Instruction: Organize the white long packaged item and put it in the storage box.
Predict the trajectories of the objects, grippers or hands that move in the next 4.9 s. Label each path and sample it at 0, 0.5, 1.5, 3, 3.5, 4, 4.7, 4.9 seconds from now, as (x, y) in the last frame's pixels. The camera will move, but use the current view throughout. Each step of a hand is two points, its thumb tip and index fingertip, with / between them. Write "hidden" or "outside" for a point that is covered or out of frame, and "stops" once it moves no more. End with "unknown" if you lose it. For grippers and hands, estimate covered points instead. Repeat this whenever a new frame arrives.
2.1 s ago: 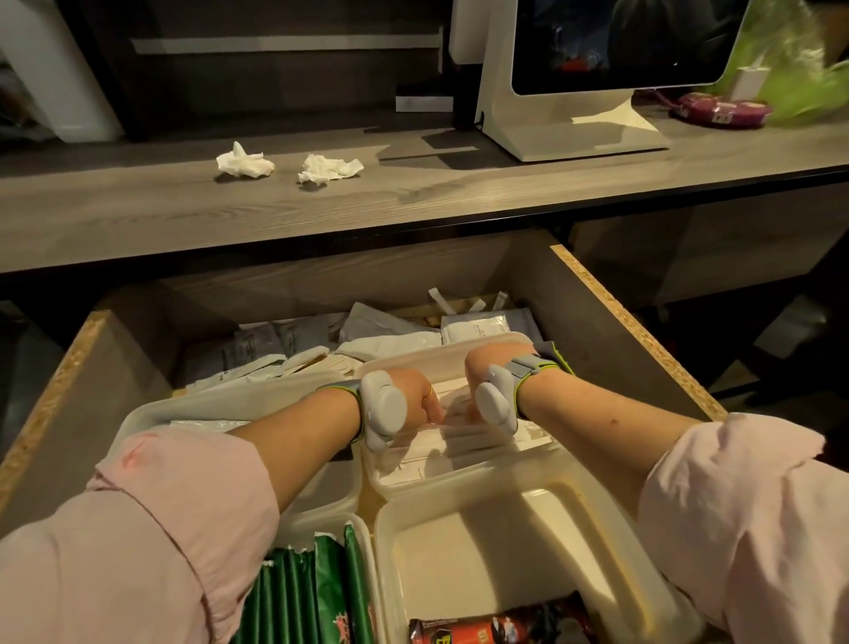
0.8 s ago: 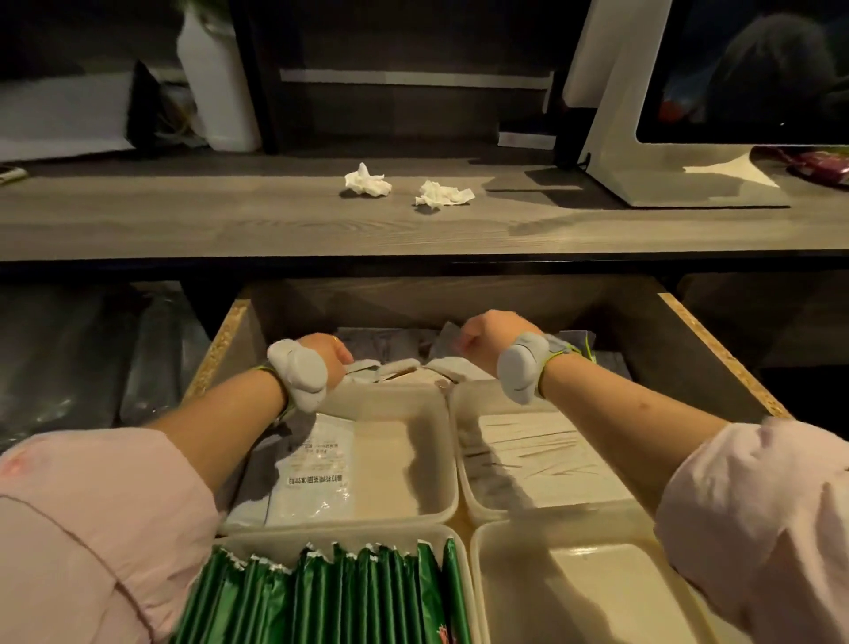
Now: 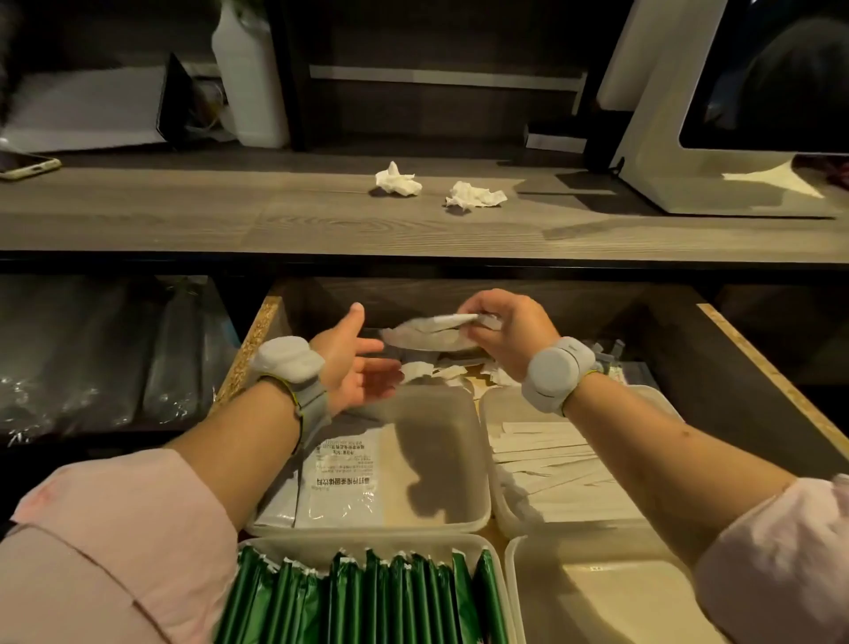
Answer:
white printed pouch: (435, 332) (367, 369) (340, 353) hidden (333, 468) (333, 468) hidden hidden
white printed pouch: (448, 372) (419, 373) (446, 347) hidden (382, 474) stops
bunch of white pouches: (402, 355) (402, 355) (402, 355) (402, 355) (402, 355) (370, 368) (390, 351) (389, 366)
left hand: (362, 309)/(390, 352) (359, 357)/(343, 365) (333, 333)/(323, 331) unknown
right hand: (461, 328)/(455, 325) (437, 362)/(441, 362) (479, 335)/(473, 331) unknown

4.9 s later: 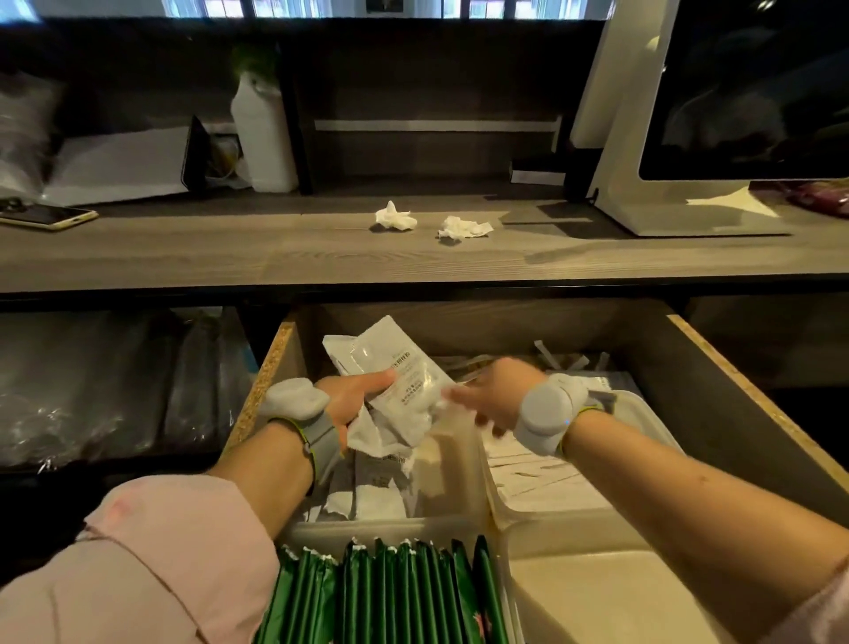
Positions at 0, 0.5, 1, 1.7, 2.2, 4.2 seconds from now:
bunch of white pouches: (391, 376) (416, 451) (423, 464) (434, 479) (434, 479) hidden
white printed pouch: (604, 381) (604, 381) (604, 381) (562, 381) (512, 330) (426, 470)
left hand: (401, 371)/(396, 385) (388, 442)/(390, 453) (420, 426)/(397, 445) (483, 392)/(499, 391) (491, 349)/(476, 333) (395, 454)/(393, 468)
right hand: (441, 386)/(469, 415) (442, 463)/(442, 485) (470, 408)/(466, 412) (573, 376)/(573, 383) (516, 290)/(515, 294) (434, 447)/(434, 444)

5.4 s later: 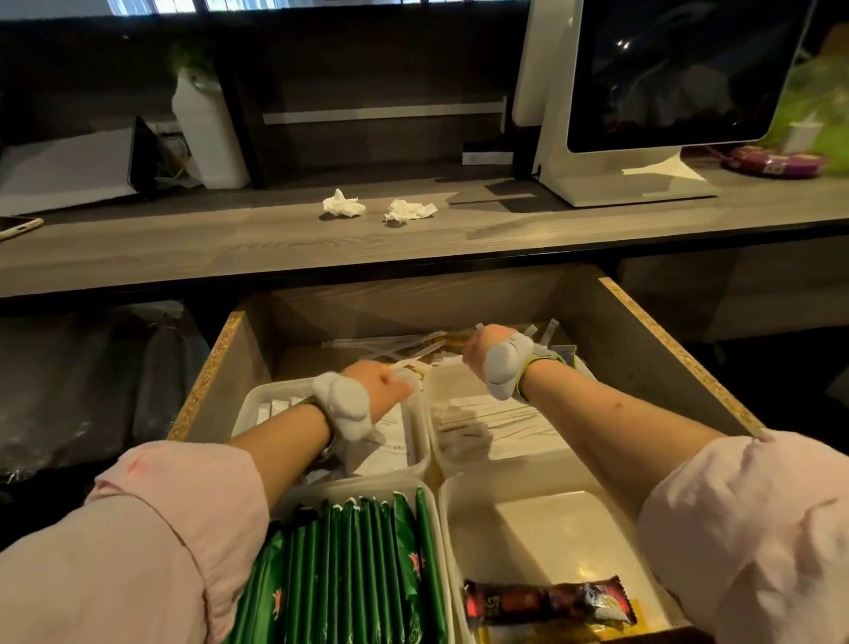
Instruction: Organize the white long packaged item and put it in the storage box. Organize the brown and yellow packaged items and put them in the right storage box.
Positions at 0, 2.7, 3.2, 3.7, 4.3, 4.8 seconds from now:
bunch of white wrapped sticks: hidden (492, 364) (492, 364) (513, 373) (548, 347) (555, 358)
brown Nescafe sachet: hidden hidden hidden (556, 440) (474, 399) (522, 553)
left hand: (410, 385)/(394, 405) (501, 381)/(511, 370) unknown
right hand: (477, 368)/(473, 376) (538, 410)/(536, 402) unknown

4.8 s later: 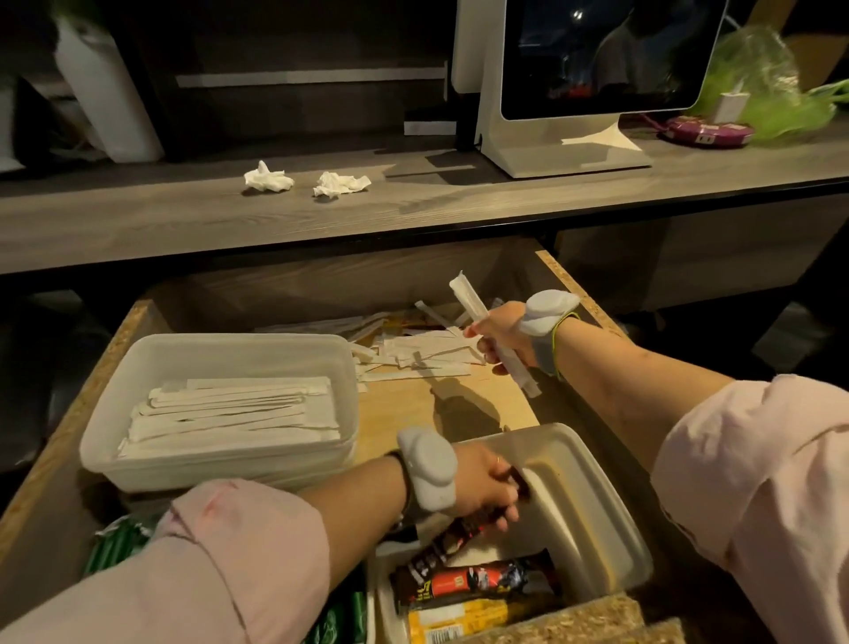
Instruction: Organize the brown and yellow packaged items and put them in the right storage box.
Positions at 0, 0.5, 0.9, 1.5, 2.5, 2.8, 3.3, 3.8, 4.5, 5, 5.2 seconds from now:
plastic box of white wrapped sticks: (228, 409) (228, 409) (228, 409) (228, 409) (228, 409) (228, 409) (228, 409) (228, 409) (222, 399) (189, 385) (187, 386)
bunch of white wrapped sticks: (494, 335) (419, 340) (419, 361) (421, 335) (410, 348) (356, 281) (224, 376) (255, 396) stops
brown Nescafe sachet: (458, 534) (469, 547) stops
left hand: (513, 491)/(514, 496) (430, 351)/(446, 343) unknown
right hand: (468, 327)/(470, 340) (442, 342)/(431, 329) (444, 359)/(441, 354) (428, 348)/(430, 356) (434, 244)/(414, 239) (366, 340)/(362, 321) (246, 394)/(266, 379) (373, 320)/(370, 325) (350, 395)/(364, 397) (322, 392)/(333, 413) (319, 386)/(342, 402)

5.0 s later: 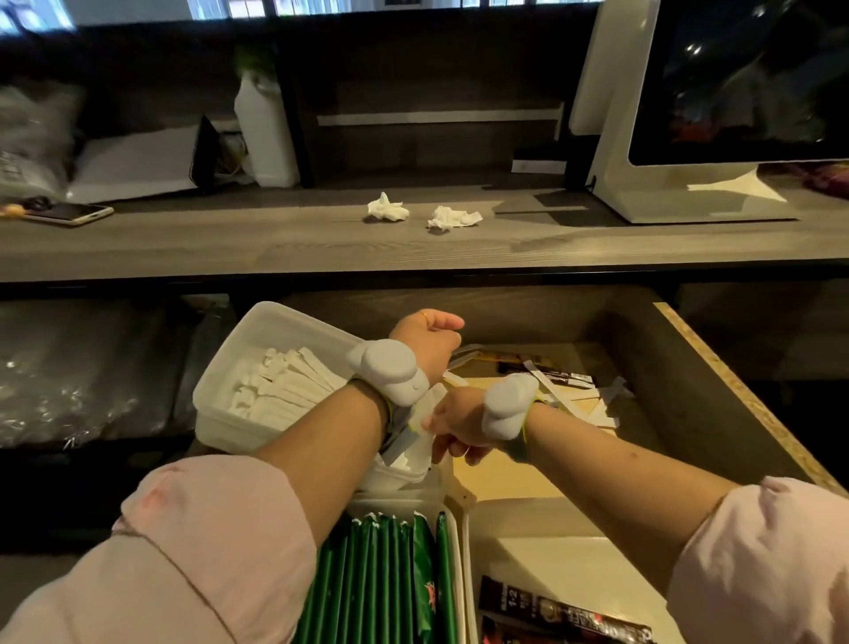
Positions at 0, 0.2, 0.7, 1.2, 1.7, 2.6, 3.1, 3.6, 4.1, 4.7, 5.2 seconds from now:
plastic box of white wrapped sticks: (316, 394) (314, 394) (345, 413) stops
small bunch of white wrapped sticks: (573, 398) (573, 398) (561, 402) (542, 390) (503, 404) (478, 374) (482, 375) (486, 375) (488, 349) (492, 343) (472, 343)
bunch of brown and yellow sachets: (544, 373) (544, 373) (544, 373) (544, 373) (544, 373) (518, 368) (541, 427) (544, 425) (575, 435) (552, 575) (552, 575)
left hand: (453, 334)/(464, 319) (445, 329)/(453, 316) (531, 392)/(531, 384) unknown
right hand: (422, 417)/(432, 441) (419, 412)/(441, 431) (560, 404)/(560, 392) (532, 399)/(531, 409) (541, 427)/(521, 429) (532, 375)/(522, 357) (545, 393)/(556, 394) (558, 426)/(570, 422) (583, 450)/(578, 430) (547, 546)/(541, 528) (465, 417)/(444, 362)

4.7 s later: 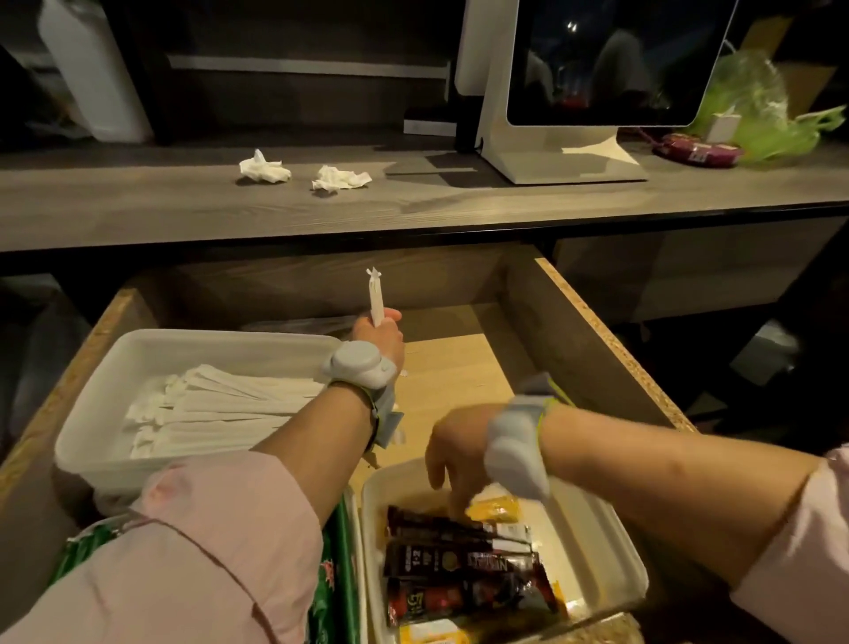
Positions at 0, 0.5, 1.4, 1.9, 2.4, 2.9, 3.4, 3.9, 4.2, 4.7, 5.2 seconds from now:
small bunch of white wrapped sticks: (377, 305) (338, 325) (364, 335) (386, 360) (402, 355) (375, 342) (404, 350) (366, 321) (369, 336) (416, 372) (385, 328)
yellow stick sachet: hidden hidden (411, 356) (407, 317) (421, 306) (438, 313) (418, 324) (422, 319) (450, 502) (460, 543) (460, 543)
left hand: (383, 321)/(401, 317) (334, 298)/(345, 288) (362, 308)/(372, 302) (398, 321)/(394, 341) (408, 355)/(421, 339) (383, 302)/(401, 302) (412, 313)/(430, 338) (364, 285)/(377, 299) (377, 304)/(383, 310) (438, 371)/(442, 363) (392, 272)/(401, 317)
right hand: (446, 497)/(442, 481) (368, 387)/(343, 333) (449, 370)/(445, 374) (425, 339)/(415, 353) (410, 323)/(418, 345) (430, 321)/(429, 334) (409, 329)/(402, 361) (434, 347)/(435, 359) (479, 506)/(483, 504) (431, 274)/(418, 250) (434, 341)/(424, 317)

